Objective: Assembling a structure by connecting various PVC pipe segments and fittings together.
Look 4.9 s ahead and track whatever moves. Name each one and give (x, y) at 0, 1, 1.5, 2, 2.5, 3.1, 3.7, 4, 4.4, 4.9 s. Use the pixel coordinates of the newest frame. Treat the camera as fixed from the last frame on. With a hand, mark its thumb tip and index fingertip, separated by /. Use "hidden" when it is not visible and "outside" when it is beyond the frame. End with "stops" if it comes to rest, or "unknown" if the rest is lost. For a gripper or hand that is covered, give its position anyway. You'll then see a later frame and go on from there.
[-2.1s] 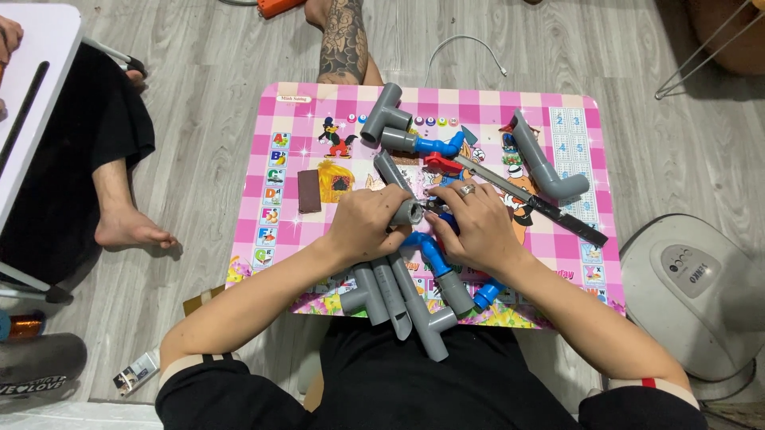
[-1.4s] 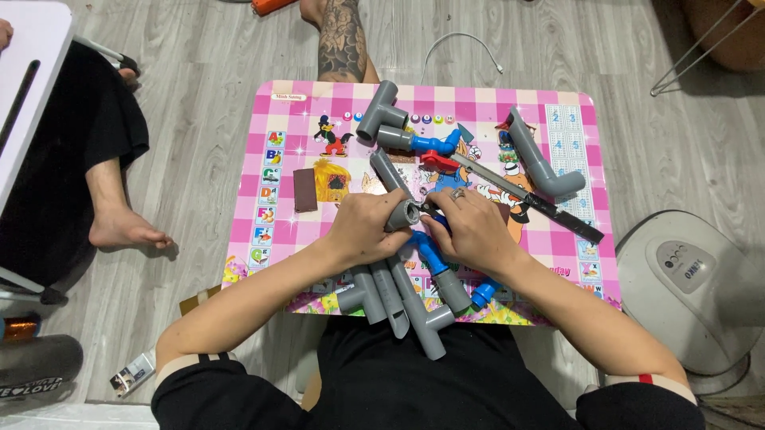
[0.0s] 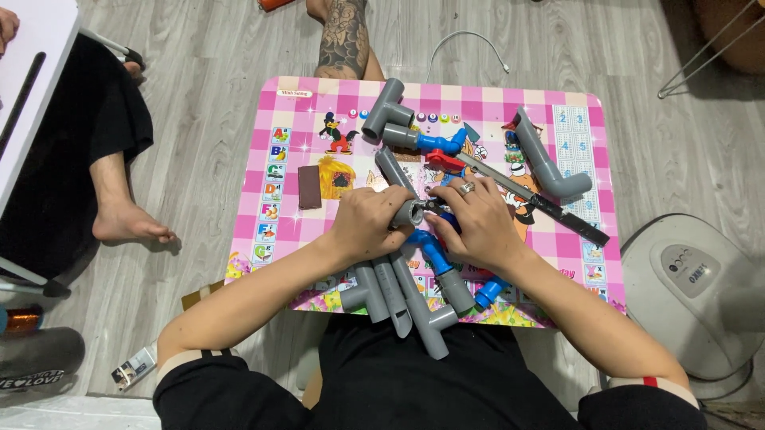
left hand: (413, 219)/(411, 201) (408, 235)/(414, 229) (413, 232)/(408, 230) (416, 226)/(410, 222) (406, 219)/(408, 207) (408, 221)/(412, 207) (400, 246)/(401, 242) (406, 235)/(407, 227) (409, 235)/(408, 225) (422, 229)/(420, 205)
right hand: (426, 219)/(431, 195) (431, 225)/(442, 210) (431, 225)/(442, 207) (430, 220)/(436, 201) (430, 217)/(432, 196) (429, 216)/(432, 197) (428, 231)/(439, 214) (428, 223)/(438, 204) (428, 220)/(434, 200) (428, 216)/(432, 195)

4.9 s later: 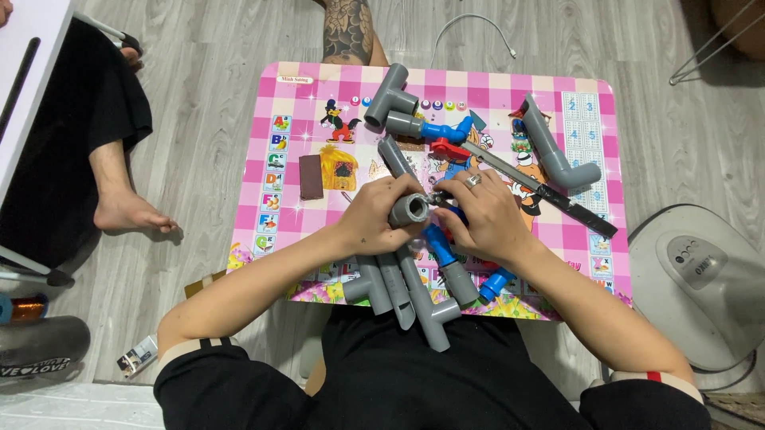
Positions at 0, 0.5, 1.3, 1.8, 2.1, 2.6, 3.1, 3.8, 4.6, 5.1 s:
short gray PVC pipe fitting: (408, 211) (407, 203) (410, 205) (409, 196) (406, 202) (396, 207) (400, 208) (402, 203) (404, 202) (405, 215)
left hand: (425, 222)/(423, 198) (411, 213)/(409, 192) (421, 220)/(416, 191) (426, 201)/(417, 179) (419, 207)/(410, 186) (406, 220)/(393, 215) (408, 206)/(405, 197) (413, 205)/(408, 190) (413, 203)/(406, 186) (414, 219)/(407, 204)
right hand: (432, 210)/(436, 188) (434, 206)/(435, 186) (439, 205)/(443, 190) (450, 205)/(439, 171) (437, 207)/(433, 173) (426, 216)/(434, 194) (435, 215)/(436, 184) (430, 210)/(429, 173) (433, 209)/(431, 176) (429, 220)/(433, 188)

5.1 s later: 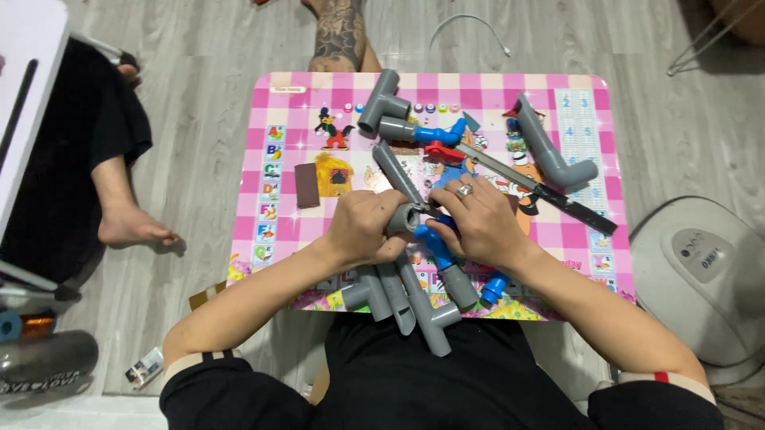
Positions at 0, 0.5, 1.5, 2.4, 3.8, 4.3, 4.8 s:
short gray PVC pipe fitting: (403, 220) (392, 219) (404, 210) (394, 215) (553, 345) (605, 353) (603, 344)
blue-handled cutting pliers: (440, 217) (438, 216) (440, 207) (439, 212) (481, 174) stops
left hand: (412, 222)/(404, 208) (397, 236)/(393, 233) (414, 218)/(405, 199) (404, 229)/(397, 227) (496, 321)/(580, 271) (550, 325)/(613, 259) (511, 324)/(561, 247)
right hand: (426, 223)/(430, 191) (429, 226)/(438, 203) (424, 211)/(429, 187) (427, 221)/(438, 200) (467, 174)/(467, 155) (459, 179)/(457, 164) (460, 178)/(457, 162)

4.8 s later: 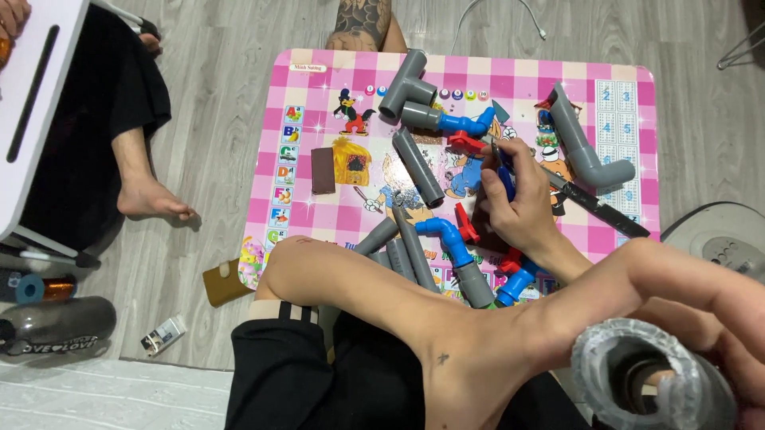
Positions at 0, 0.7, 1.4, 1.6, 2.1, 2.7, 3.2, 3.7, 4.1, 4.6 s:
short gray PVC pipe fitting: (648, 377) (646, 373) (426, 131) (411, 141) (424, 155) (428, 160) (429, 161) (431, 164) (431, 166) (432, 171)
blue-handled cutting pliers: (503, 171) (496, 172) (508, 158) (499, 161) (476, 167) (475, 168) (474, 167) (474, 168) (473, 169) (471, 175)
left hand: (540, 342)/(605, 262) (524, 342)/(566, 251) (436, 150)/(435, 106) (425, 155)/(414, 112) (442, 165)/(434, 132) (443, 171)/(437, 136) (441, 170)/(440, 134) (436, 170)/(440, 136) (435, 171)/(441, 142) (443, 176)/(442, 142)
right hand: (486, 170)/(484, 152) (478, 171)/(479, 153) (503, 172)/(500, 139) (494, 165)/(490, 128) (464, 175)/(461, 143) (467, 176)/(460, 145) (467, 175)/(461, 147) (465, 176)/(462, 147) (463, 174)/(462, 149) (458, 176)/(463, 157)

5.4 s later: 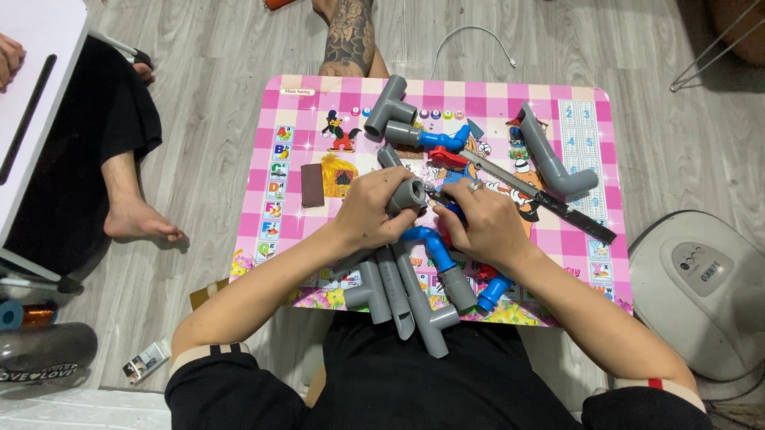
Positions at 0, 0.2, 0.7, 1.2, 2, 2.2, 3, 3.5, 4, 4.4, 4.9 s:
left hand: (416, 204)/(416, 189) (428, 202)/(420, 176) (428, 200)/(419, 175) (421, 212)/(416, 203) (426, 202)/(418, 181) (427, 207)/(417, 185) (422, 205)/(421, 185) (427, 209)/(419, 185) (409, 213)/(410, 206) (422, 199)/(414, 169) (425, 200)/(420, 163)
right hand: (435, 207)/(445, 195) (434, 203)/(437, 182) (437, 199)/(439, 182) (437, 212)/(447, 195) (434, 200)/(439, 181) (435, 202)/(442, 187) (437, 203)/(441, 186) (436, 203)/(442, 189) (431, 209)/(443, 195) (442, 191)/(430, 158) (441, 193)/(431, 161)

